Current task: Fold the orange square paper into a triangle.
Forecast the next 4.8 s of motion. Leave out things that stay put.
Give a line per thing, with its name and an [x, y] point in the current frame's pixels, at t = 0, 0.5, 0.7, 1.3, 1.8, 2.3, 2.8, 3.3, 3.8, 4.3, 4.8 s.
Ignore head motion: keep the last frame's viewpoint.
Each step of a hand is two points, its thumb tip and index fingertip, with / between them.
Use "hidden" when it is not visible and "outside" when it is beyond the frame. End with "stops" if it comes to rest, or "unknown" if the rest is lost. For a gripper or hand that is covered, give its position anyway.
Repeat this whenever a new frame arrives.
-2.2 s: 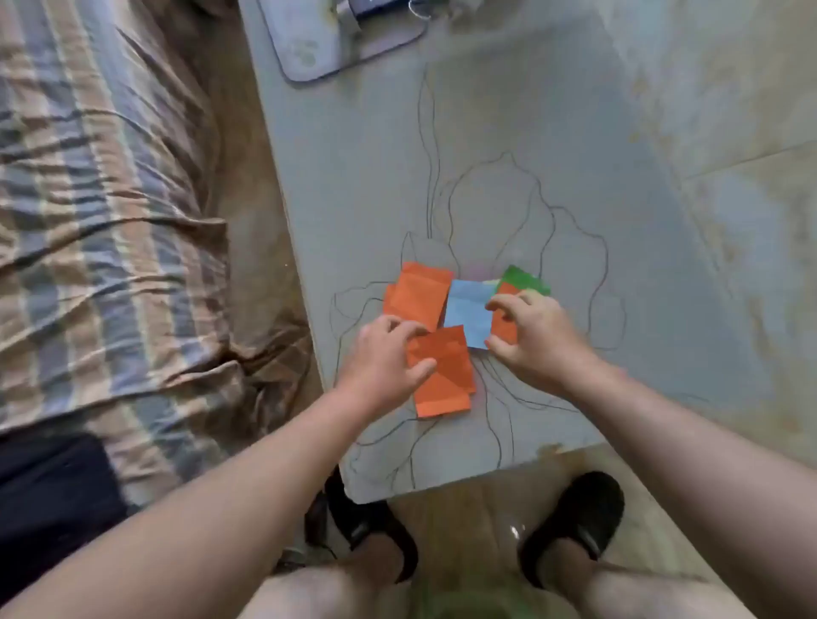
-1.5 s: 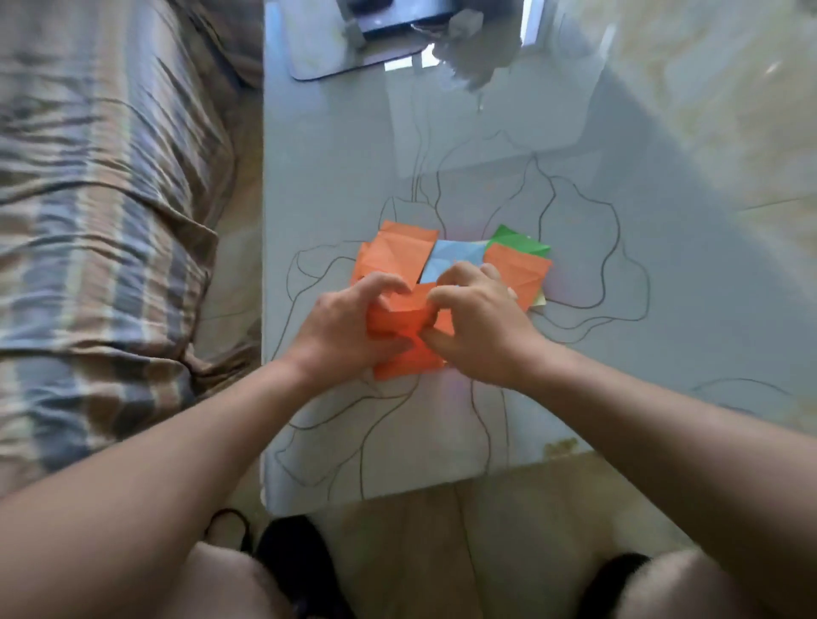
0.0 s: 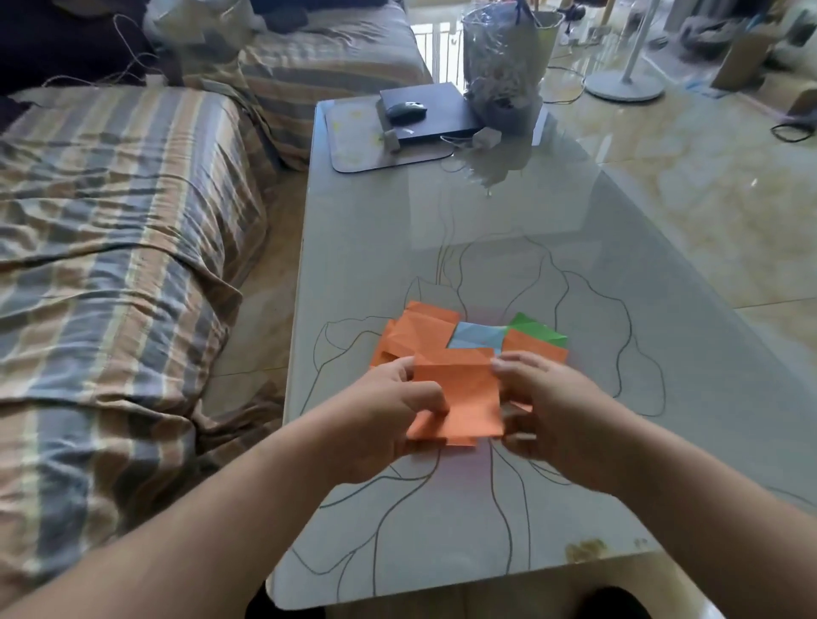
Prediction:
orange square paper: [456, 394] [427, 396] [416, 391] [406, 352] [434, 375] [450, 381] [437, 368] [436, 374] [440, 410] [449, 401] [456, 397]
left hand: [446, 409]/[456, 382] [423, 368]/[416, 338] [414, 359]/[404, 329] [399, 338]/[406, 325] [401, 363]/[403, 319] [433, 411]/[432, 391] [437, 368]/[441, 380] [421, 379]/[422, 337] [438, 393]/[462, 356] [442, 371]/[443, 355] [443, 369]/[445, 360]
right hand: [485, 368]/[476, 371] [495, 417]/[460, 393] [443, 419]/[429, 394] [450, 389]/[445, 375] [493, 374]/[471, 362] [480, 352]/[482, 320] [460, 390]/[445, 370] [464, 373]/[477, 386] [460, 384]/[483, 381] [463, 370]/[478, 343] [480, 362]/[498, 328]

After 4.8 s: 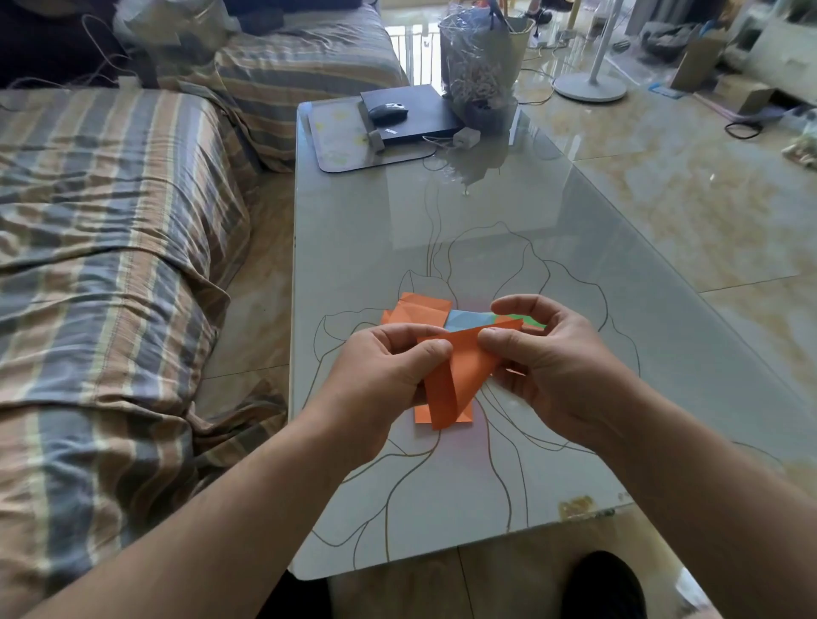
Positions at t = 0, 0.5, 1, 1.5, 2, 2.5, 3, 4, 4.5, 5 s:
orange square paper: [460, 366] [456, 366] [452, 366] [457, 359] [454, 350] [457, 352] [459, 356] [454, 369] [455, 375] [448, 365]
left hand: [444, 346]/[446, 337] [443, 342]/[450, 333] [435, 344]/[440, 333] [436, 340]/[440, 331] [432, 335]/[432, 323] [432, 337]/[436, 331] [416, 333]/[437, 334] [440, 345]/[440, 351] [445, 349]/[443, 350] [434, 337]/[434, 341]
right hand: [478, 337]/[492, 307] [491, 337]/[491, 330] [499, 333]/[504, 320] [457, 344]/[449, 340] [462, 345]/[460, 343] [465, 340]/[474, 345] [466, 345]/[476, 346] [476, 347]/[475, 346] [487, 328]/[482, 335] [452, 351]/[454, 359]

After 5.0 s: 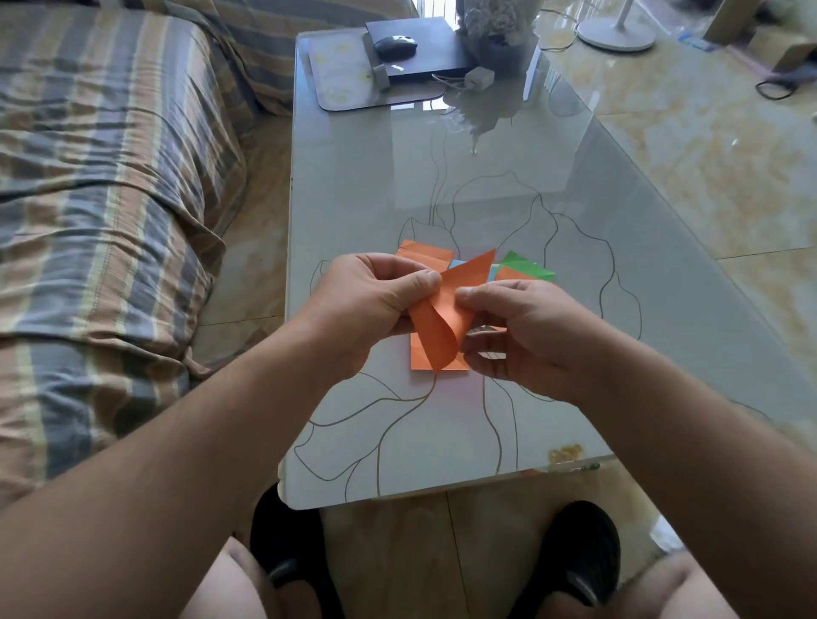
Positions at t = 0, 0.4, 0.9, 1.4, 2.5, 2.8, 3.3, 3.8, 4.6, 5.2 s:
orange square paper: [447, 308] [442, 294] [438, 297] [450, 305] [447, 263] [435, 271] [456, 305] [453, 308] [426, 290] [445, 315]
left hand: [434, 278]/[433, 282] [424, 268]/[424, 273] [424, 271]/[422, 276] [437, 278]/[434, 280] [450, 286]/[444, 292] [439, 286]/[429, 294] [468, 280]/[438, 311] [456, 295]/[455, 291] [415, 274]/[417, 273] [435, 297]/[435, 297]
right hand: [452, 293]/[454, 301] [442, 296]/[443, 310] [436, 327]/[453, 347] [463, 308]/[480, 317] [455, 293]/[464, 300] [467, 291]/[469, 267] [471, 292]/[470, 296] [461, 304]/[460, 301] [500, 269]/[502, 274] [466, 303]/[464, 307]

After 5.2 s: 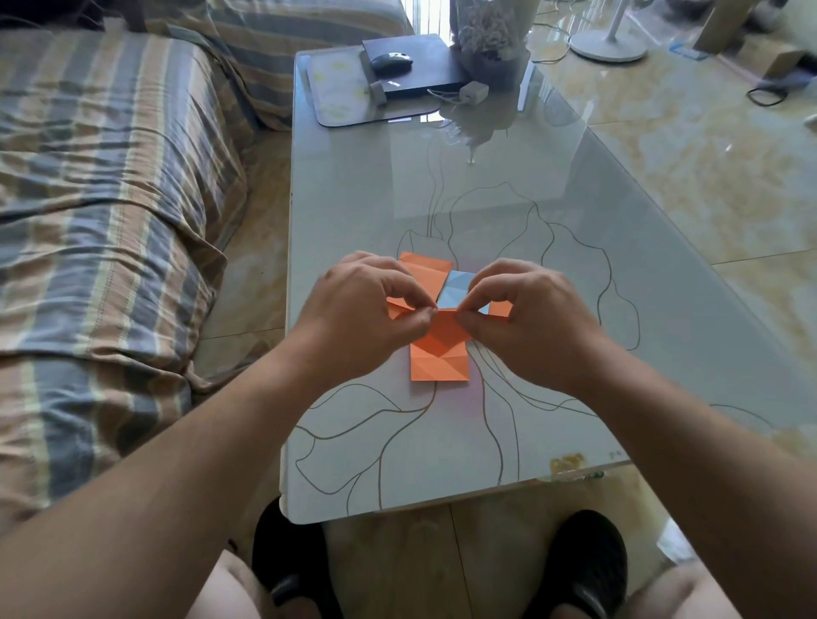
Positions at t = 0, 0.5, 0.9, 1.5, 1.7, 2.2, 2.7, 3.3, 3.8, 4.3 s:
orange square paper: [443, 327] [460, 284] [433, 314] [442, 300] [434, 312] [415, 338] [435, 303] [465, 300] [439, 338] [446, 301]
left hand: [434, 309]/[434, 309] [398, 262]/[393, 268] [410, 308]/[423, 295] [413, 299]/[407, 269] [410, 288]/[401, 254] [432, 304]/[425, 259] [417, 269]/[432, 266] [424, 289]/[428, 291] [437, 314]/[446, 302] [451, 278]/[398, 254]
right hand: [463, 314]/[462, 319] [489, 280]/[493, 288] [454, 312]/[459, 306] [473, 307]/[474, 284] [448, 327]/[446, 294] [457, 352]/[434, 325] [446, 310]/[449, 300] [470, 286]/[465, 283] [445, 332]/[444, 303] [466, 315]/[453, 287]

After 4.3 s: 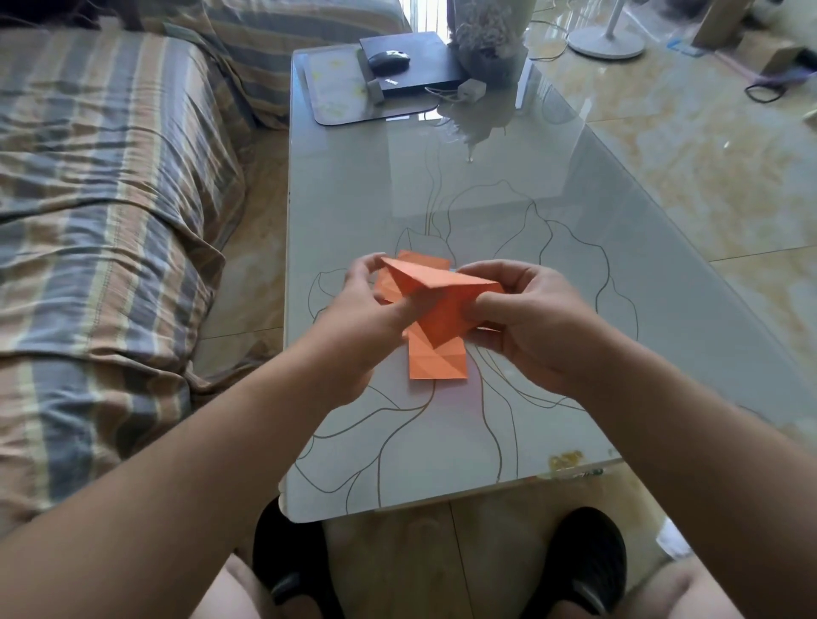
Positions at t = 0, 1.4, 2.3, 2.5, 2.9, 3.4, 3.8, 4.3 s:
orange square paper: [444, 299] [432, 280] [449, 255] [449, 259] [440, 264] [440, 264] [441, 264] [439, 296]
left hand: [449, 276]/[396, 252] [410, 289]/[432, 271] [434, 290]/[404, 282] [432, 288]/[402, 277] [449, 303]/[442, 298] [446, 306]/[436, 301] [435, 302]/[431, 294] [410, 297]/[407, 269]
right hand: [464, 313]/[451, 285] [443, 323]/[446, 308] [465, 288]/[485, 276] [471, 289]/[494, 263] [462, 295]/[478, 265] [454, 304]/[454, 312] [458, 297]/[453, 318] [461, 314]/[466, 267]

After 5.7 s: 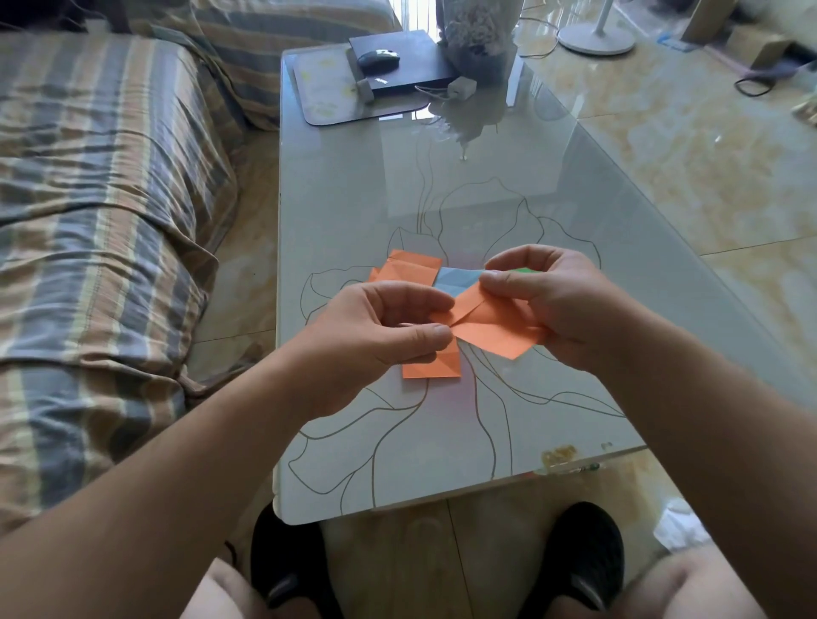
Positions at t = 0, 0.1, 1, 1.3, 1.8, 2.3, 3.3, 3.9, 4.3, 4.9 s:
orange square paper: [495, 320] [495, 318] [456, 370] [455, 373] [442, 360] [449, 367] [448, 353] [450, 359] [453, 358] [472, 361]
left hand: [444, 338]/[449, 311] [441, 340]/[446, 315] [432, 339]/[441, 305] [429, 336]/[442, 313] [429, 305]/[439, 306] [428, 308]/[441, 310] [428, 309]/[437, 290] [433, 311]/[435, 303] [429, 312]/[432, 306] [435, 315]/[441, 316]
right hand: [478, 281]/[490, 274] [480, 280]/[489, 272] [451, 326]/[452, 328] [443, 317]/[442, 328] [441, 307]/[441, 317] [443, 313]/[448, 326] [443, 301]/[435, 309] [446, 314]/[436, 315] [437, 311]/[433, 319] [444, 306]/[444, 320]

